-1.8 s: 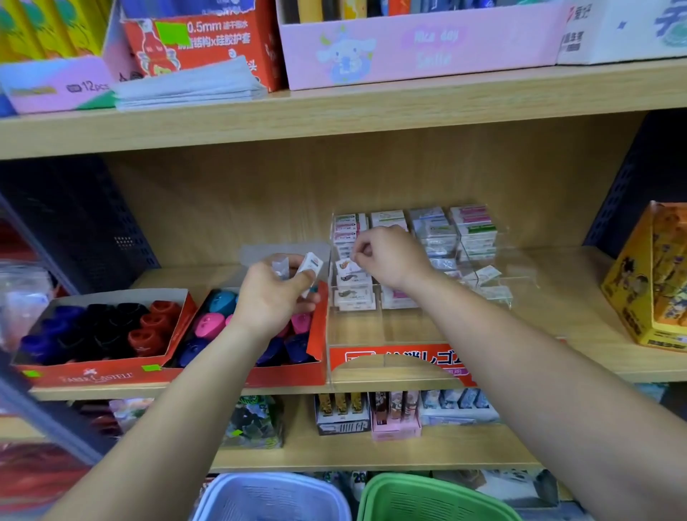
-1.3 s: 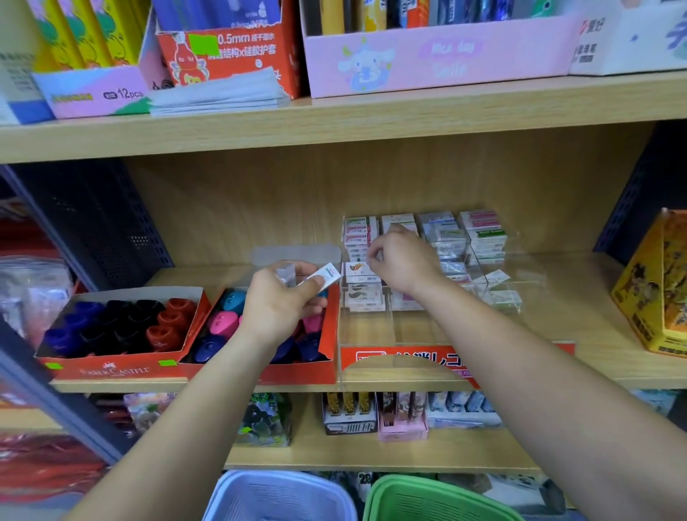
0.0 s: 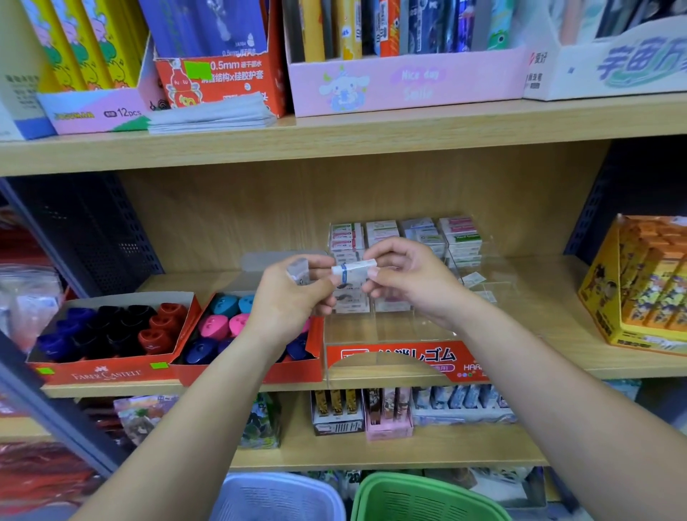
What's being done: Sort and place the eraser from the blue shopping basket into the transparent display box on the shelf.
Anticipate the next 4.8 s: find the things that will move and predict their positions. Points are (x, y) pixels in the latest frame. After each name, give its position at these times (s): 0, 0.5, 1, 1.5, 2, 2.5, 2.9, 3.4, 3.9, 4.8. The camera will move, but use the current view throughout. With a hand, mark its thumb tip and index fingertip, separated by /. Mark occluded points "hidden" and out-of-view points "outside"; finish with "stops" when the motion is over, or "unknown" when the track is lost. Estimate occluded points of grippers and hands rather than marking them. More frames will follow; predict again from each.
white eraser with blue label: (354, 271) (363, 279) (406, 244) (435, 244) (436, 281) hidden hidden hidden hidden hidden
white eraser with green label: (297, 270) (313, 274) (333, 279) (351, 276) (367, 279) (396, 285) (419, 283) (430, 263) hidden hidden
left hand: (336, 279)/(333, 265) (351, 287)/(346, 272) (342, 294)/(339, 266) (361, 280)/(357, 258) (376, 282)/(371, 264) (408, 296)/(406, 270) (412, 290)/(408, 272) (409, 277)/(405, 255) (398, 305)/(394, 278) outside
right hand: (368, 275)/(365, 262) (374, 293)/(373, 269) (413, 253)/(414, 234) (441, 242)/(444, 232) (442, 277)/(433, 271) (409, 281)/(399, 270) (422, 276)/(427, 263) (449, 268)/(443, 256) (441, 265)/(429, 265) outside

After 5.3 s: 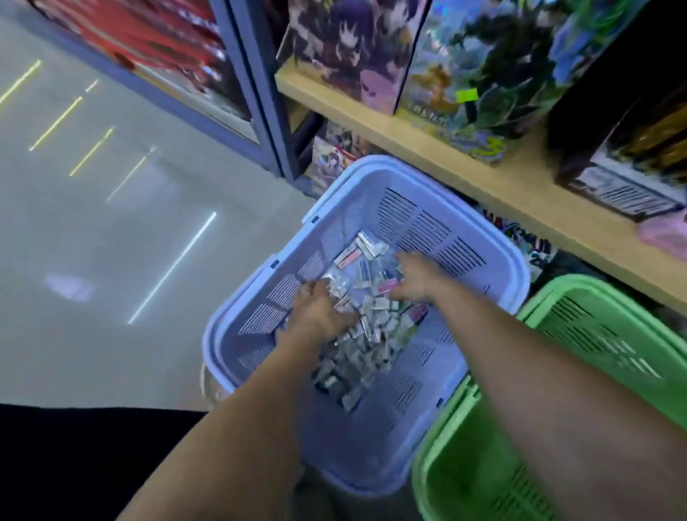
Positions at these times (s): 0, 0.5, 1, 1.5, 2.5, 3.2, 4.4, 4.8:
handful of small wrapped erasers: hidden hidden hidden (381, 290) (367, 269) (382, 263) (464, 312) (464, 319)
left hand: (355, 316)/(324, 281) (361, 321)/(343, 284) (376, 313)/(352, 284) (373, 308)/(359, 281) (365, 298)/(361, 283) (377, 304)/(362, 295) (456, 327)/(440, 320) (459, 337)/(449, 327)
right hand: (383, 295)/(399, 255) (393, 312)/(402, 257) (379, 313)/(403, 264) (369, 314)/(393, 274) (357, 288)/(372, 264) (368, 268)/(379, 257) (449, 296)/(470, 277) (465, 294)/(474, 287)

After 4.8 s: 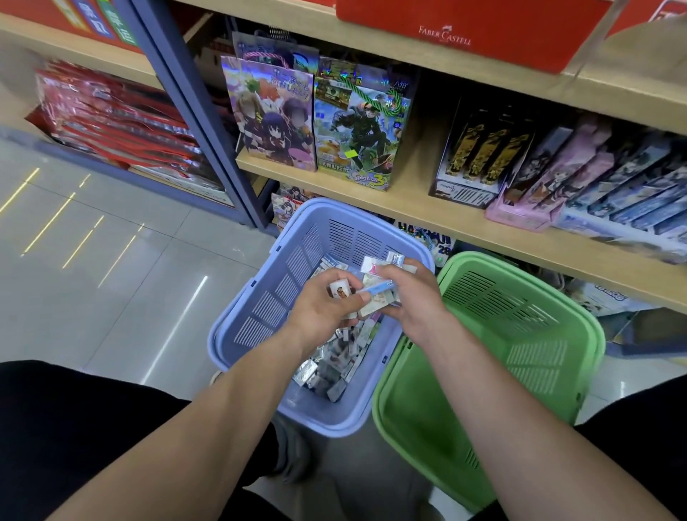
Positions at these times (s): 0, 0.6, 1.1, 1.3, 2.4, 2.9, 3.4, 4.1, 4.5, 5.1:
handful of small wrapped erasers: (374, 286) (375, 283) (371, 290) (367, 289) (357, 286) (353, 286) (343, 285) (405, 246) (494, 238) (614, 139)
white eraser with small print: hidden hidden hidden hidden (401, 293) (395, 294) (376, 296) (486, 246) (559, 234) outside
white eraser with orange picture: (340, 289) (328, 279) hidden hidden hidden hidden hidden hidden hidden hidden
left hand: (370, 296)/(361, 290) (356, 287)/(346, 280) (364, 295)/(358, 279) (368, 282)/(361, 274) (356, 269)/(350, 266) (364, 273)/(353, 269) (365, 276)/(347, 267) (437, 246)/(420, 226) (548, 243)/(513, 209) (672, 145)/(633, 105)
right hand: (372, 270)/(380, 267) (389, 274)/(408, 265) (369, 289)/(381, 270) (368, 289)/(381, 271) (369, 285)/(372, 275) (363, 290)/(366, 271) (366, 300)/(352, 278) (488, 248)/(472, 227) (544, 260)/(577, 217) outside

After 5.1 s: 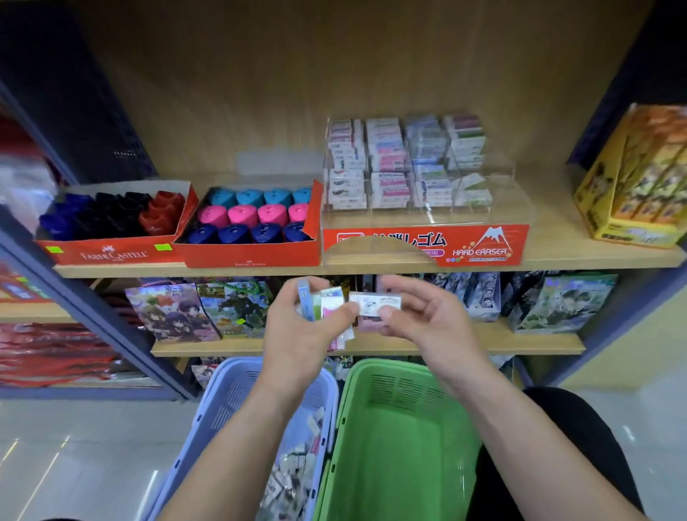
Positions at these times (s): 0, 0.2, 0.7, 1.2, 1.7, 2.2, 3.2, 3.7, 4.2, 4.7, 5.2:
handful of small wrapped erasers: (327, 309) (341, 267) (387, 160) (395, 156) (392, 157) (389, 156) (399, 166) (382, 151) (366, 168) (393, 169) (401, 166)
white eraser with small print: (375, 305) (399, 261) (497, 151) (469, 165) (466, 160) (468, 173) hidden hidden hidden hidden hidden
pale green and white eraser: hidden hidden hidden hidden hidden hidden (418, 157) (430, 156) (476, 150) (477, 170) (474, 165)
white eraser with blue stripe: hidden hidden hidden hidden hidden hidden hidden (398, 152) (382, 174) (407, 176) (417, 173)
left hand: (353, 305)/(330, 292) (371, 268)/(344, 249) (414, 164)/(392, 149) (418, 157)/(400, 140) (414, 155)/(397, 140) (415, 152)/(396, 136) (416, 167)/(408, 140) (402, 141)/(386, 127) (386, 162)/(373, 146) (413, 167)/(400, 152) (421, 164)/(409, 148)
right hand: (379, 312)/(375, 282) (403, 268)/(405, 244) (511, 144)/(515, 136) (477, 159)/(470, 155) (473, 146)/(478, 146) (476, 156)/(483, 160) (418, 173)/(421, 135) (432, 160)/(434, 137) (479, 156)/(477, 134) (488, 153)/(484, 152) (492, 145)/(481, 139)

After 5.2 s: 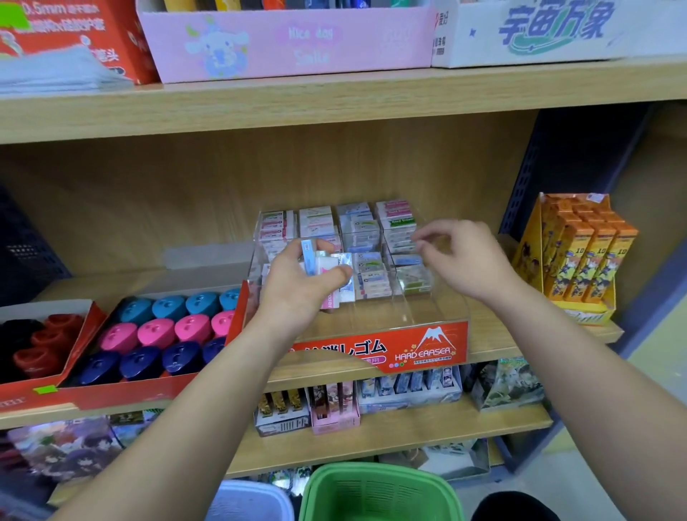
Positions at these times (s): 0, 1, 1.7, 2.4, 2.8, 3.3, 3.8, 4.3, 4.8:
handful of small wrapped erasers: (328, 271) (309, 290) (239, 288) (242, 282) (243, 283) (251, 302) (293, 299) (316, 280) (342, 279)
white eraser with blue stripe: (346, 277) (363, 302) (318, 251) hidden hidden hidden hidden hidden hidden
pale blue and white eraser: hidden hidden hidden hidden (278, 288) (317, 303) (417, 255) (408, 266) hidden
white eraser with pink label: hidden hidden hidden hidden (252, 306) (259, 326) (295, 317) (318, 294) (340, 291)
left hand: (349, 268)/(335, 251) (340, 289)/(327, 267) (267, 289)/(257, 271) (268, 271)/(261, 264) (269, 269)/(265, 261) (282, 292)/(277, 280) (318, 291)/(303, 275) (339, 269)/(320, 253) (359, 260)/(357, 254)
right hand: (419, 241)/(409, 234) (362, 294)/(351, 277) (324, 244)/(328, 236) (293, 263)/(282, 257) (283, 290)/(280, 265) (312, 291)/(294, 281) (428, 256)/(419, 244) (412, 252)/(407, 255) (376, 251)/(368, 252)

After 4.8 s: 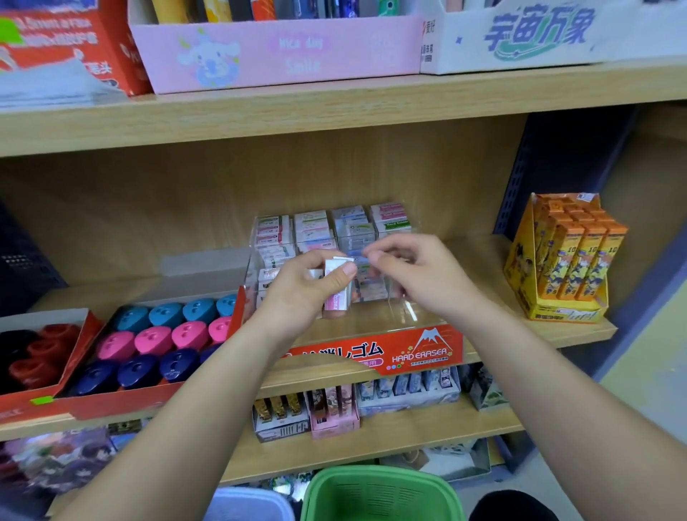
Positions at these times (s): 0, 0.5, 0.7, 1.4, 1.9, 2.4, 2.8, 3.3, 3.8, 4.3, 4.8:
white eraser with light blue sleeve: (339, 274) (363, 289) (379, 292) (426, 248) (401, 246) (401, 259) hidden hidden hidden hidden hidden
white eraser with pink label: (336, 295) (323, 292) (325, 300) (331, 272) (319, 258) (326, 259) (348, 278) (336, 283) (319, 258) (308, 273) (308, 273)
white eraser with orange picture: hidden hidden hidden hidden hidden hidden hidden (258, 296) (214, 310) (238, 293) (267, 327)
left hand: (354, 263)/(352, 258) (344, 270)/(342, 264) (350, 280)/(347, 269) (347, 261)/(349, 257) (335, 253)/(337, 249) (341, 248)/(336, 247) (339, 252)/(331, 254) (299, 289)/(293, 283) (234, 325)/(226, 285) (241, 306)/(237, 287) (264, 333)/(254, 325)
right hand: (371, 255)/(363, 256) (367, 282)/(365, 276) (372, 277)/(361, 276) (432, 241)/(438, 237) (403, 241)/(402, 238) (407, 239)/(404, 242) (336, 288)/(337, 262) (352, 281)/(349, 274) (329, 248)/(327, 243) (317, 258)/(307, 257) (278, 326)/(274, 303)

